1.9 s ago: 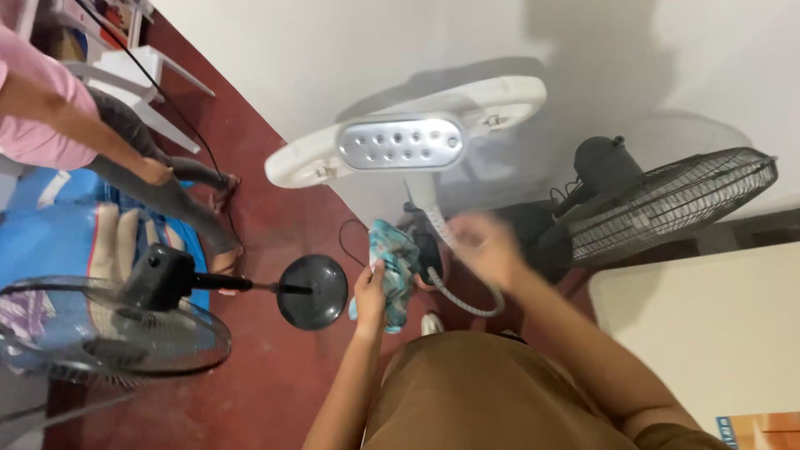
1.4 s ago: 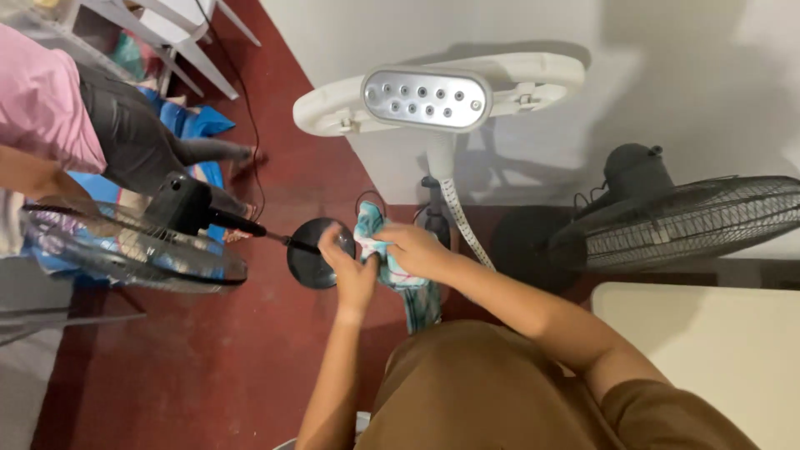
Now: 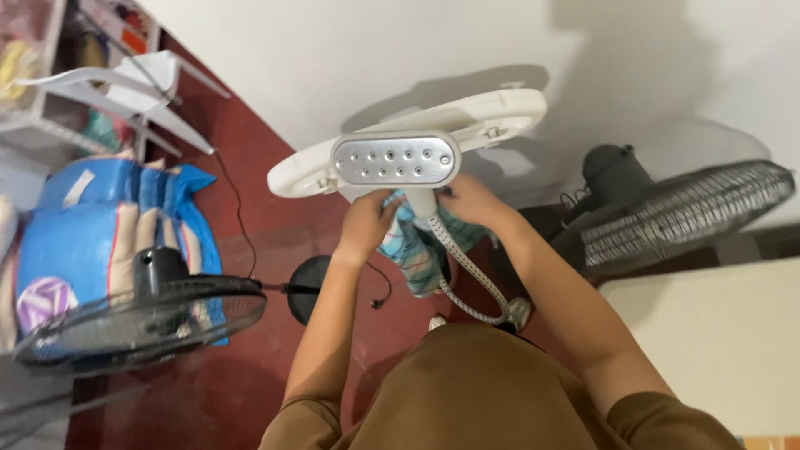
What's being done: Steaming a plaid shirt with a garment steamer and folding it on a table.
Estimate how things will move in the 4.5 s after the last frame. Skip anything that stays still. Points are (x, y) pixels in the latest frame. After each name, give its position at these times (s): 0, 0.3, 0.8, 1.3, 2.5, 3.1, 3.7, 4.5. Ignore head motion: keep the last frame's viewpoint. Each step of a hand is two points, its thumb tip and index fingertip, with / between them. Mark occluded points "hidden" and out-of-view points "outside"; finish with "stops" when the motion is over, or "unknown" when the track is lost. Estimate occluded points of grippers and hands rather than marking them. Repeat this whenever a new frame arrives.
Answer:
turquoise plaid shirt: (422, 240) (433, 232) (432, 227) (475, 210) (478, 215) (494, 196) (491, 202) (504, 191)
left hand: (401, 200)/(397, 192) (390, 214)/(381, 199) (379, 189)/(368, 181) (437, 229)/(442, 216) (493, 122)/(484, 115) (493, 125)/(484, 122) (496, 133)/(483, 110) (497, 145)/(485, 119)
right hand: (434, 198)/(428, 182) (472, 173)/(471, 159) (474, 170)/(475, 166) (491, 164)/(491, 158) (486, 161)/(483, 154) (503, 139)/(526, 141) stops

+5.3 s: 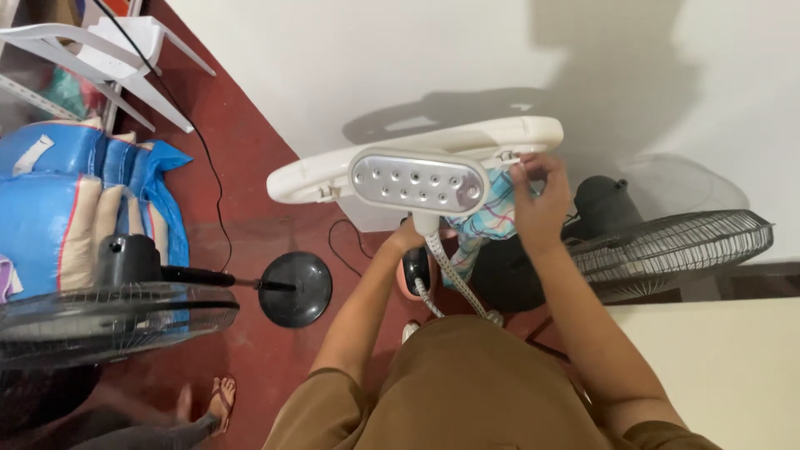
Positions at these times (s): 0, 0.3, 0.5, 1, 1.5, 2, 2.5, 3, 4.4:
turquoise plaid shirt: (488, 219) (486, 210) (477, 217) (432, 239) (409, 222) (424, 231) (402, 246) (388, 242) (402, 233)
white garment steamer head: (418, 183) (418, 183) (418, 183) (418, 183) (418, 183) (418, 183) (418, 183) (418, 183) (405, 159)
left hand: (446, 230)/(446, 223) (425, 218)/(432, 207) (401, 218)/(405, 208) (362, 217)/(348, 203) (348, 239)/(350, 234) (347, 271)/(358, 258) (338, 244)/(341, 231) (317, 213)/(312, 206) (344, 202)/(306, 169)
right hand: (510, 169)/(526, 167) (511, 178)/(520, 158) (526, 177)/(521, 151) (538, 168)/(541, 155) (500, 194)/(516, 189) (318, 203)/(319, 166) (313, 190)/(318, 175) (314, 186)/(320, 174) (402, 195)/(438, 123)

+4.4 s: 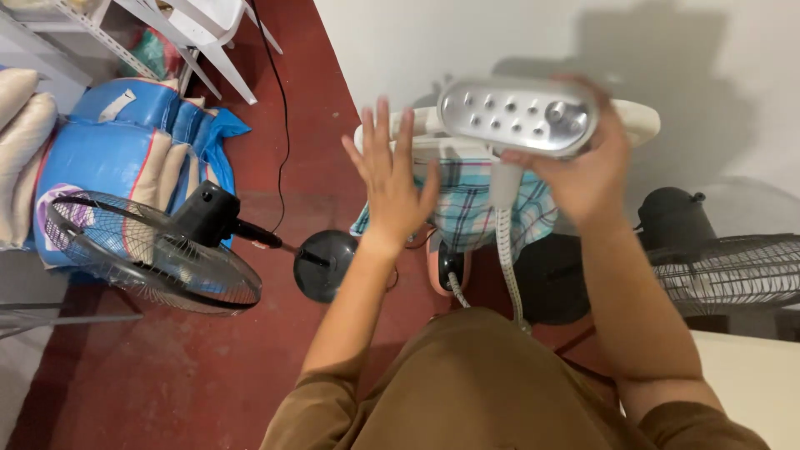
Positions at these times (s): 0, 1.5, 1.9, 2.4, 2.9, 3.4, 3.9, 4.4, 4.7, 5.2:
turquoise plaid shirt: (469, 206) (469, 206) (469, 206) (469, 206) (495, 193) (486, 203) (476, 224) (479, 251) (477, 251) (481, 259)
white garment steamer head: (518, 117) (611, 279) (535, 264) (504, 261) (468, 196) (448, 188) (447, 265) (463, 358) (466, 369) (478, 303)
left hand: (435, 160)/(409, 121) (552, 332)/(542, 276) (554, 353)/(558, 329) (491, 381)/(495, 347) (430, 236)/(406, 218) (440, 287)/(439, 267) (438, 353)/(450, 347) (425, 340)/(450, 332) (420, 337)/(456, 339) (466, 399)/(472, 388)
right hand: (502, 156)/(556, 86) (540, 299)/(684, 320) (522, 363)/(554, 321) (511, 359)/(537, 319) (473, 294)/(486, 263) (444, 281)/(460, 253) (458, 340)/(467, 307) (488, 428)/(491, 391) (496, 443)/(497, 404) (494, 369)/(507, 337)

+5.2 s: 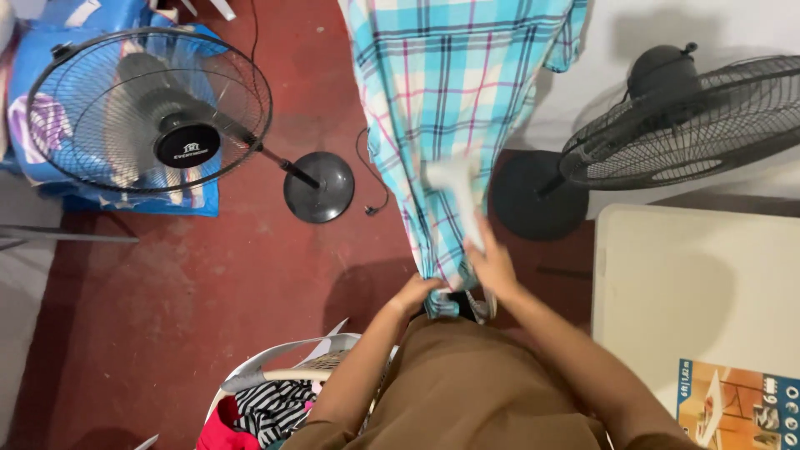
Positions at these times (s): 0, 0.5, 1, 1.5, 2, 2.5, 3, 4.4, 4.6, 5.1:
turquoise plaid shirt: (450, 112) (438, 144) (449, 123) (440, 121) (432, 113) (448, 117) (453, 115) (441, 88) (447, 52) outside
white garment steamer head: (451, 175) (500, 16) (456, 208) (474, 192) (577, 17) (501, 159) (438, 201) (401, 212) (407, 146) outside
left hand: (443, 283)/(450, 275) (415, 298)/(426, 290) (429, 274)/(429, 262) (424, 293)/(422, 276) (416, 305)/(413, 289) (428, 299)/(424, 290) (449, 296)/(447, 292) (422, 243)/(401, 207) (395, 165)/(382, 138) outside
right hand: (466, 241)/(481, 211) (499, 115)/(528, 84) (480, 258)/(489, 234) (482, 248)/(493, 226) (549, 127)/(577, 101) (513, 237)/(531, 212) (466, 260)/(477, 234) (452, 250)/(459, 220) (452, 189)/(459, 145) outside

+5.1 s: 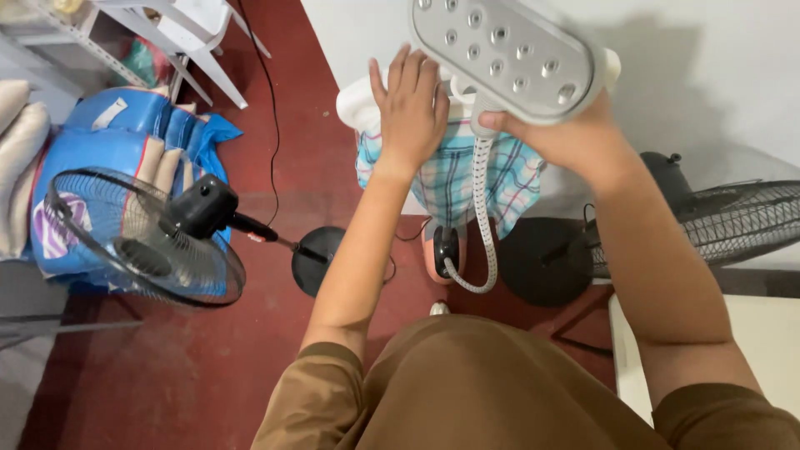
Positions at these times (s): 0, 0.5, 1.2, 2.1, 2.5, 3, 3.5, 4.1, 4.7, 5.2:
turquoise plaid shirt: (465, 175) (465, 175) (465, 175) (465, 175) (492, 154) (481, 164) (470, 178) (402, 277) (450, 298) (461, 325)
white garment steamer head: (502, 53) outside (454, 46) (486, 95) stops
left hand: (438, 87)/(436, 54) (442, 86)/(442, 46) (445, 93)/(441, 73) (377, 147)/(346, 125) (392, 156)/(392, 150) (408, 192)/(412, 185) (412, 202)/(416, 192) (431, 253)/(425, 247) (471, 286)/(465, 263) (508, 333)/(485, 294)
right hand: (483, 123)/(510, 69) (495, 84)/(519, 33) (475, 114)/(481, 77) (405, 170)/(405, 143) (379, 127)/(383, 114) (461, 209)/(450, 199) (570, 108)/(571, 85) (566, 119)/(574, 92) (474, 333)/(466, 294) (508, 342)/(505, 317)

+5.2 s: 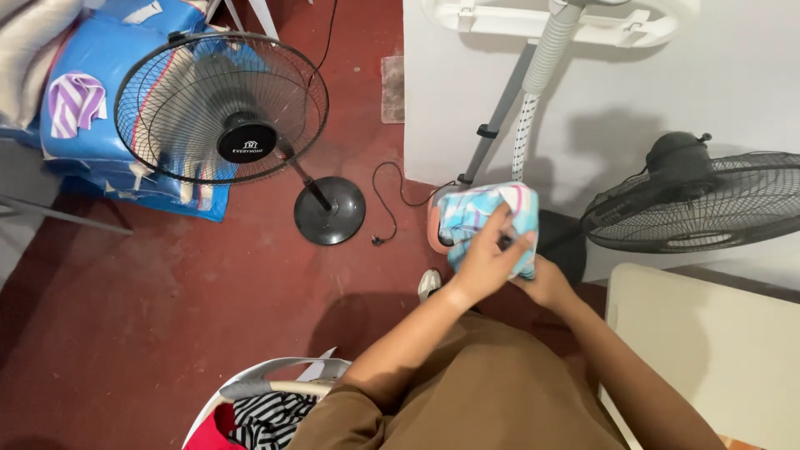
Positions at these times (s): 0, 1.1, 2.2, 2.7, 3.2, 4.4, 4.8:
turquoise plaid shirt: (488, 225) (530, 228) (665, 449) outside outside outside outside
left hand: (532, 237)/(513, 205) (416, 153)/(438, 108) (693, 227)/(716, 236) (736, 268)/(762, 281) outside (735, 401)/(753, 386) (735, 391)/(747, 385)
right hand: (512, 278)/(513, 256) (615, 248)/(618, 231) outside unknown

